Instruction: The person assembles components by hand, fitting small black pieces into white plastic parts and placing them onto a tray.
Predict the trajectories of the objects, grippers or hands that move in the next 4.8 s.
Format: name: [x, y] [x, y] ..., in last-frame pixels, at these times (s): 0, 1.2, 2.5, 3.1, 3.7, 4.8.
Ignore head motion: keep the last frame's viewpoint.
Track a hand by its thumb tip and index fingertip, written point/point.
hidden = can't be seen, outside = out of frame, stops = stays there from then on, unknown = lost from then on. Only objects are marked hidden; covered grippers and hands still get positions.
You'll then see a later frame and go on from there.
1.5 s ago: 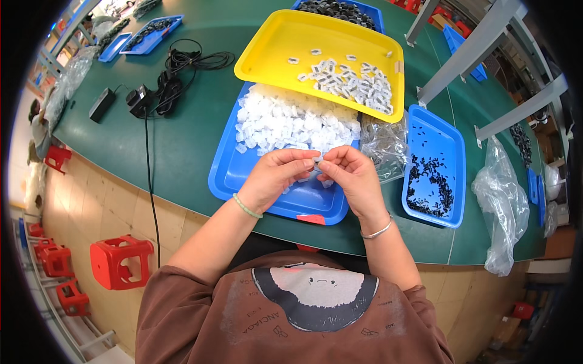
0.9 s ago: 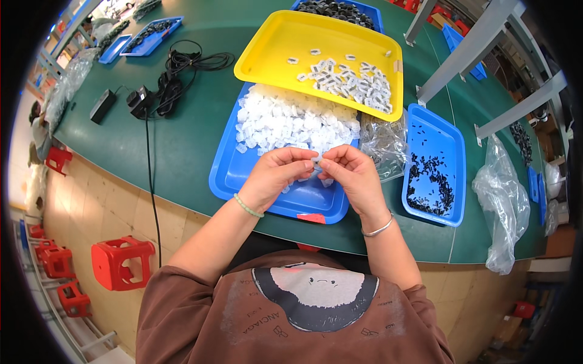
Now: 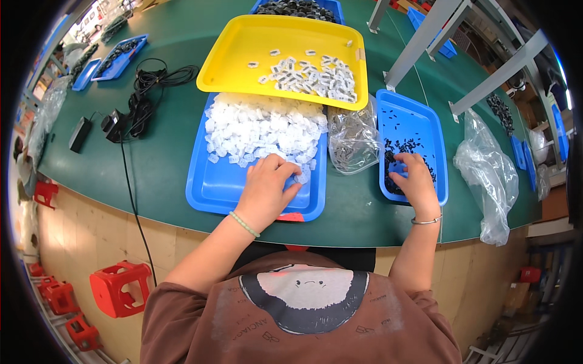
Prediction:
tiny black insert: hidden [299, 155] [291, 157] [290, 158] [290, 159] [288, 168]
left hand: [295, 186]/[296, 174] [284, 163]/[285, 162] [283, 163]/[289, 156] [284, 164]/[290, 156] [284, 164]/[288, 157] [286, 171]/[288, 164]
right hand: [397, 173]/[400, 160] [304, 158]/[299, 156] [298, 162]/[297, 156] [296, 162]/[299, 158] [298, 162]/[300, 158] [291, 172]/[296, 165]

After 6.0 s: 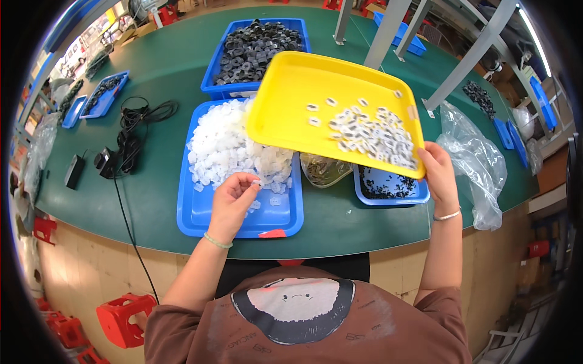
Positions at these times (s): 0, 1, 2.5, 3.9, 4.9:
yellow plastic tray: [337, 111] [395, 134] [265, 85] stops
right hand: [419, 146]/[413, 147] [447, 166]/[444, 166] [356, 118]/[355, 118] [322, 176]/[323, 173] [270, 181]/[267, 173]

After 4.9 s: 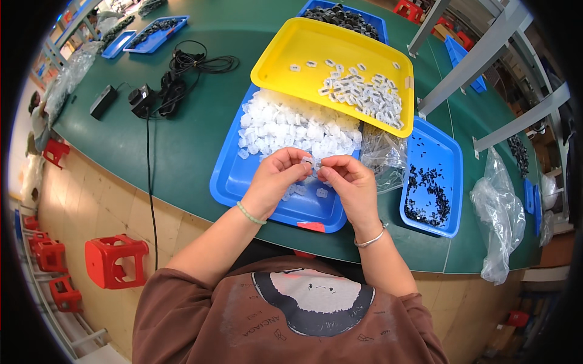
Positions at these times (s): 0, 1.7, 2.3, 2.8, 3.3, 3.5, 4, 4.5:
small white plastic part: [312, 163] [318, 165] [318, 165] [312, 113] [304, 61] stops
left hand: [306, 165]/[309, 158] [309, 166]/[318, 161] [311, 166]/[319, 162] [304, 179]/[309, 162] [296, 196]/[303, 179] [305, 189]/[310, 173] [308, 187]/[311, 172] [306, 183]/[307, 173]
right hand: [324, 171]/[323, 161] [325, 168]/[325, 165] [325, 167]/[324, 167] [338, 106]/[341, 105] [380, 185]/[379, 178] [380, 184]/[383, 177] [374, 181]/[376, 176] [414, 208]/[419, 197]

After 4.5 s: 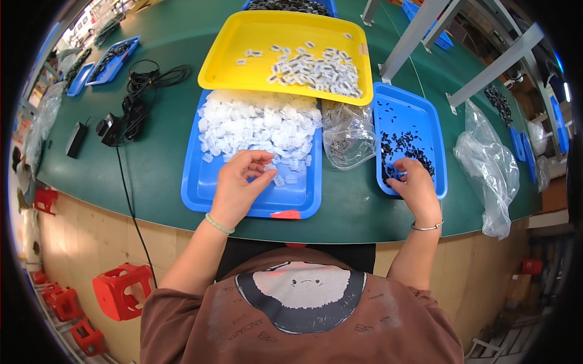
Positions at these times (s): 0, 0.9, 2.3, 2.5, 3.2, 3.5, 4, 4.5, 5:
small white plastic part: [271, 167] [273, 159] [273, 159] [276, 159] [266, 162] [267, 158] [265, 158] [267, 155] [270, 157]
left hand: [274, 173]/[272, 163] [263, 161]/[269, 154] [267, 162]/[269, 155] [270, 166]/[269, 157] [265, 169]/[264, 160] [263, 165]/[265, 155] [262, 164]/[266, 151] stops
right hand: [395, 176]/[397, 164] [311, 161]/[305, 155] [279, 160]/[283, 157] [280, 161]/[282, 155] [307, 167]/[308, 161] [354, 163]/[353, 156] [346, 153]/[345, 152] [283, 160]/[274, 152] [279, 161]/[279, 158]

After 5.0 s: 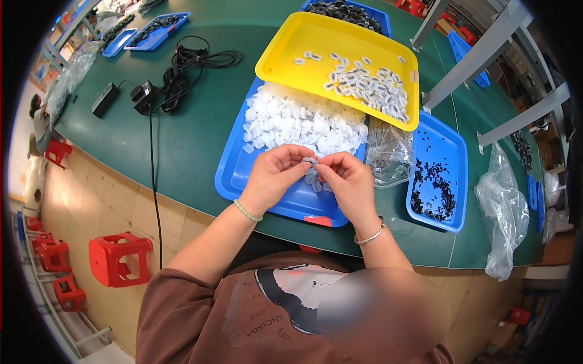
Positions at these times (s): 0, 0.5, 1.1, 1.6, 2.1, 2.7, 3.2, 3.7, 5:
small white plastic part: [311, 161] [311, 161] [312, 165] [316, 165] [317, 162] [316, 118] [314, 82] stops
small white plastic part: hidden hidden hidden hidden hidden hidden [317, 181] [313, 165] [316, 163]
left hand: [307, 166]/[311, 153] [307, 165]/[311, 153] [307, 168]/[315, 158] [306, 164]/[314, 155] [308, 165]/[310, 159] [317, 193]/[314, 180] [317, 189]/[316, 181] [310, 173]/[315, 160] [309, 169]/[315, 155]
right hand: [319, 167]/[320, 164] [319, 168]/[320, 165] [318, 169]/[322, 164] [322, 166]/[324, 162] [324, 164]/[325, 161] [385, 146]/[386, 134] [383, 182]/[386, 174] [383, 180]/[387, 176] [335, 167]/[333, 162]

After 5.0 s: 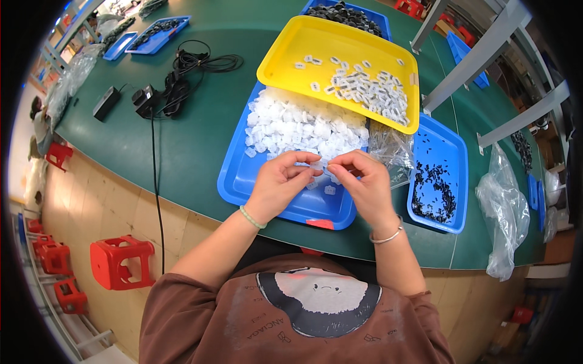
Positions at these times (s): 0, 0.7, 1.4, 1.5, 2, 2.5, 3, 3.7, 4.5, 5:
right hand: [336, 170]/[334, 165] [321, 170]/[327, 168] [321, 173]/[323, 167] [320, 174]/[323, 168] [327, 180]/[330, 173] [382, 182]/[385, 178] [345, 173]/[344, 167] [321, 177]/[325, 168] [324, 173]/[334, 168] [325, 172]/[336, 169]

